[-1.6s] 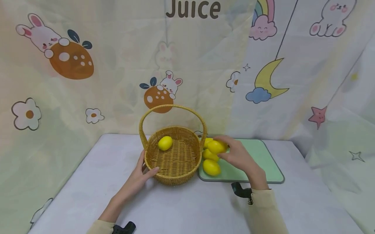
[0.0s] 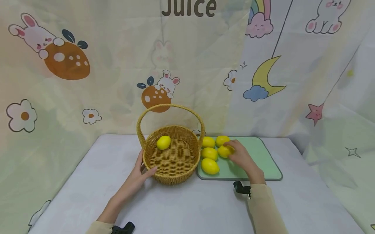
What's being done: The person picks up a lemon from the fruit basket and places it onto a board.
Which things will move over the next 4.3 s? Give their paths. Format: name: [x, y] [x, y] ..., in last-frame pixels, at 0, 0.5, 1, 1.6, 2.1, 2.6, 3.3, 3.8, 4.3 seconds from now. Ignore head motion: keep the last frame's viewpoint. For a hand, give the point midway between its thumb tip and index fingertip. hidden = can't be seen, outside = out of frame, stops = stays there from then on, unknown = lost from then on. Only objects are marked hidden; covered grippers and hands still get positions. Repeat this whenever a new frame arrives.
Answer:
yellow lemon: [163, 142] [163, 142] [163, 142] [163, 142] [163, 142] [163, 142] [166, 149] [171, 155] [170, 152]
right hand: [229, 151] [228, 148] [216, 145] [187, 151] [175, 151] [169, 147] [163, 148] [166, 159] [168, 155]

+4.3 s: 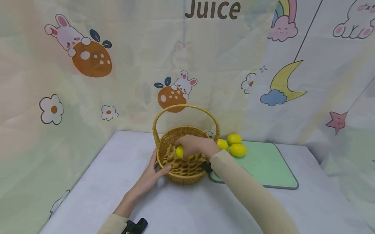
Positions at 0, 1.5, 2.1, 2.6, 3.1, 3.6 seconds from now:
yellow lemon: [183, 152] [224, 154] [238, 160] [239, 162] [238, 164] [239, 166]
right hand: [182, 155] [223, 156] [239, 160] [241, 162] stops

